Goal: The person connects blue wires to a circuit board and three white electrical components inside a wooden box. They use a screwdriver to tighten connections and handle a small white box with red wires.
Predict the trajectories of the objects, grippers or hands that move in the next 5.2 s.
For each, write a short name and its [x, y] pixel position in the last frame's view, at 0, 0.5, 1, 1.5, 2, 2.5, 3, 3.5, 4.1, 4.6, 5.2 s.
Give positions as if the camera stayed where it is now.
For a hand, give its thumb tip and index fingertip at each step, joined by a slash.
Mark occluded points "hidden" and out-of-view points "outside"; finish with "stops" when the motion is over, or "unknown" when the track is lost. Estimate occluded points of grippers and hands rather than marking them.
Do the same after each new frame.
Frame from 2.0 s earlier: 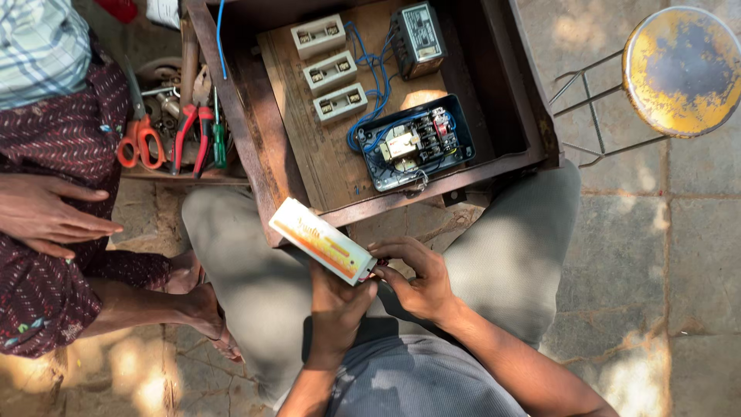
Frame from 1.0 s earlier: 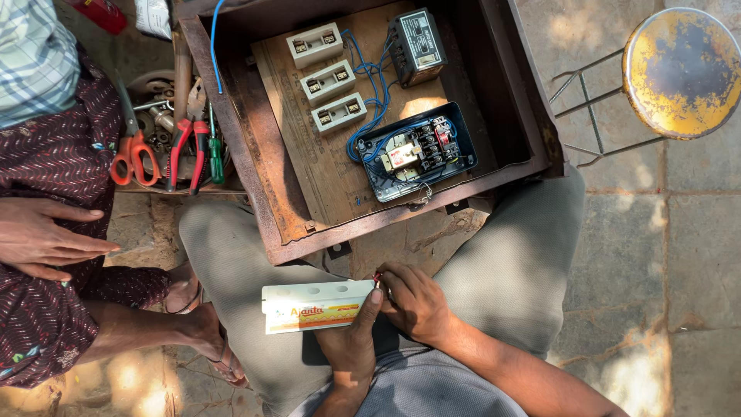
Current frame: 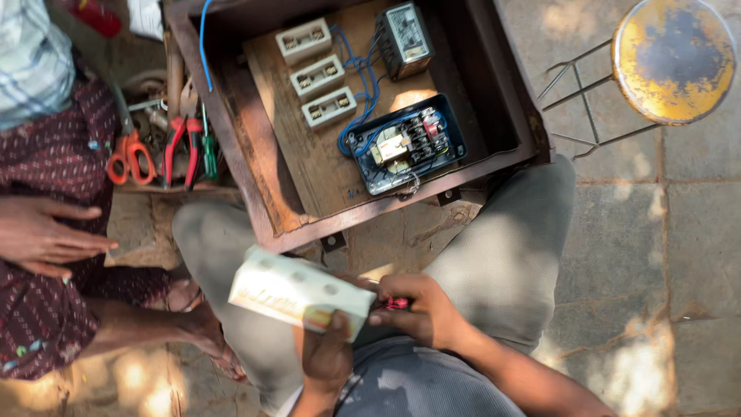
small white and orange box with red wires: [301, 294] [289, 305] [142, 341] [144, 280] [315, 159] [332, 173] [333, 167] stops
left hand: [340, 315]/[337, 279] [332, 328]/[322, 289] [157, 350]/[221, 305] [166, 298]/[186, 261] [323, 159]/[328, 175] [333, 179]/[325, 188] [343, 178]/[327, 179] [338, 184]/[323, 176] [341, 186]/[325, 180] [343, 184]/[326, 176] [376, 153]/[375, 157]
right hand: [377, 322]/[376, 297] [367, 347]/[355, 314] [452, 316]/[461, 319] [512, 293]/[502, 294] [587, 116]/[567, 119] [467, 94]/[464, 85] [441, 119]/[443, 111] [444, 115]/[442, 106] [510, 78]/[498, 74] [497, 101]/[499, 92] [399, 150]/[395, 138]

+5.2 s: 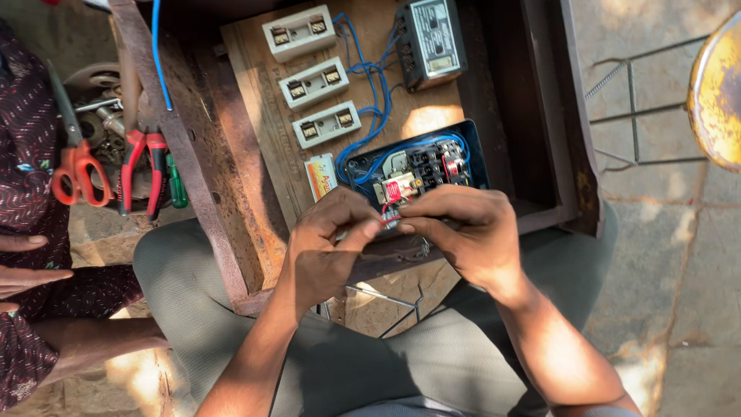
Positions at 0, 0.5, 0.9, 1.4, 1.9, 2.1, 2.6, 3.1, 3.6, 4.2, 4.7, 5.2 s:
green-handled screwdriver: [175, 176] [175, 176] [175, 176] [175, 176] [175, 176] [175, 176] [175, 176] [175, 176] [170, 153] [148, 184] [268, 288] [324, 236]
left hand: [377, 222]/[376, 221] [337, 236]/[336, 238] [334, 222]/[331, 215] [321, 309]/[319, 305] [299, 320]/[299, 317] [253, 310]/[248, 301] [146, 225]/[121, 215] [190, 167]/[144, 162] [158, 157]/[154, 155] [153, 182]/[144, 178] [252, 282]/[264, 255] [309, 239]/[309, 238]
right hand: [406, 221]/[404, 207] [392, 246]/[388, 233] [364, 223]/[368, 211] [377, 297]/[379, 301] [394, 321]/[394, 317] [396, 332]/[392, 320] [383, 308]/[383, 301] [382, 290]/[387, 287] [382, 291]/[387, 289] [386, 293]/[391, 288] [410, 254]/[415, 244] [376, 204]/[378, 194]

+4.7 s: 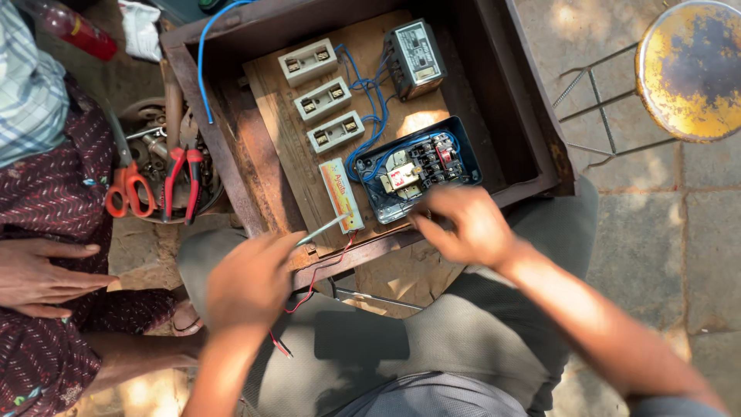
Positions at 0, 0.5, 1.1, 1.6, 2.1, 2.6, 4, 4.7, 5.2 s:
green-handled screwdriver: [307, 239] [345, 219] [344, 219] [344, 220] [342, 219] [341, 221] [334, 195] [342, 195] [319, 216]
left hand: [286, 256]/[295, 233] [328, 229]/[328, 231] [329, 227]/[331, 222] [329, 228]/[326, 223] [334, 228]/[332, 225] [330, 230]/[328, 223] [328, 210]/[330, 212] [338, 211]/[341, 217] [318, 233]/[317, 235]
right hand: [419, 223]/[422, 215] [383, 200]/[384, 191] [380, 190]/[380, 187] [375, 194]/[379, 192] [371, 189]/[376, 188] [372, 191]/[380, 189] [386, 181]/[393, 173] [388, 182]/[389, 176] [375, 181]/[371, 171]

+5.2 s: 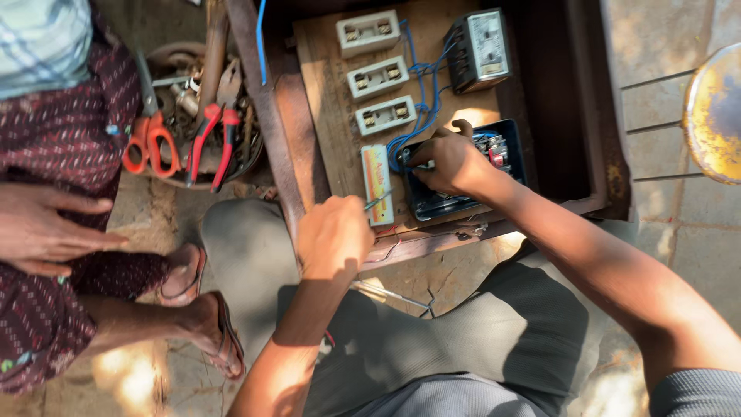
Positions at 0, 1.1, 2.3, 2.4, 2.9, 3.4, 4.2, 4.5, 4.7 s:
green-handled screwdriver: [370, 205] [485, 341] [549, 377] [549, 377] [536, 385] [527, 391] [586, 395] stops
left hand: [356, 221]/[353, 222] [326, 305]/[325, 292] [381, 257]/[373, 258] [391, 258]/[381, 263] [411, 307]/[404, 306] [396, 206]/[391, 199] [390, 203]/[386, 193] [390, 197]/[375, 193] [375, 199]/[357, 190]
right hand: [415, 173]/[412, 162] [475, 342]/[459, 328] [463, 287]/[462, 261] [444, 307]/[446, 254] [456, 322]/[461, 309] [545, 411]/[530, 388] [405, 196]/[408, 175] [396, 181]/[403, 186] [385, 183]/[390, 174]

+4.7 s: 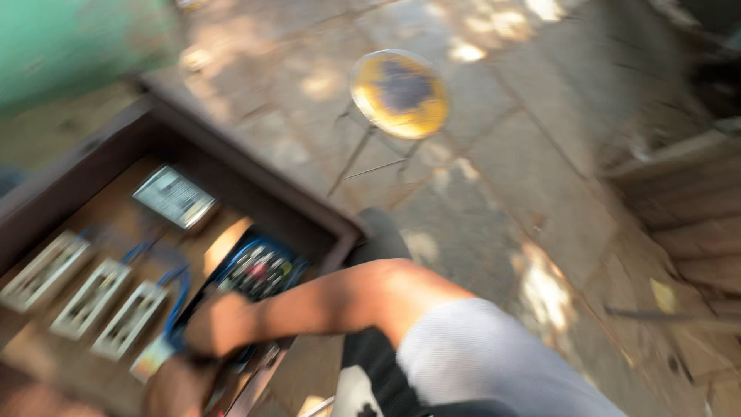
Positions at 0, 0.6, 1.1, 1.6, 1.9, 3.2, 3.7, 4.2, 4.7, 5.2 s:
left hand: [221, 359]/[201, 365] [226, 360]/[226, 355] [210, 359]/[211, 370] [211, 358]/[214, 367] [206, 349]/[206, 362] unknown
right hand: [206, 350]/[204, 338] [194, 346]/[194, 335] [209, 339]/[212, 329] [223, 340]/[215, 320] [200, 350]/[204, 340] [179, 344]/[177, 336] [191, 344]/[192, 342] [206, 386]/[200, 360] outside/[439, 415] outside

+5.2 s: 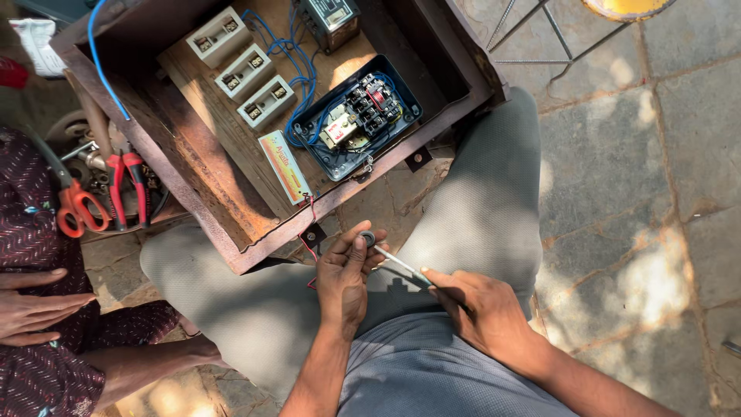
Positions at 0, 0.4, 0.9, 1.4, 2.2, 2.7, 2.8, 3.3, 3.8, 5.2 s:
green-handled screwdriver: [425, 279] [416, 275] [408, 281] [414, 286] [414, 288] [411, 286] [412, 283] [464, 325] hidden hidden
small black round grommet: [367, 239] [373, 242] [372, 244] hidden hidden hidden hidden [405, 309] hidden [396, 345]
left hand: [362, 238]/[369, 224] [373, 245]/[376, 227] [376, 244]/[376, 231] [382, 247]/[385, 238] [386, 251]/[391, 247] [384, 249]/[388, 241] [382, 245]/[385, 235] [385, 299]/[421, 293] [401, 349]/[440, 351] [395, 357]/[420, 352]
right hand: [439, 295]/[424, 269] [429, 295]/[417, 262] [418, 292]/[409, 282] [417, 291]/[409, 298] [418, 293]/[415, 303] [411, 289]/[412, 300] [413, 286]/[412, 293] [446, 318]/[444, 307] [455, 331]/[449, 325] [431, 346]/[438, 347]

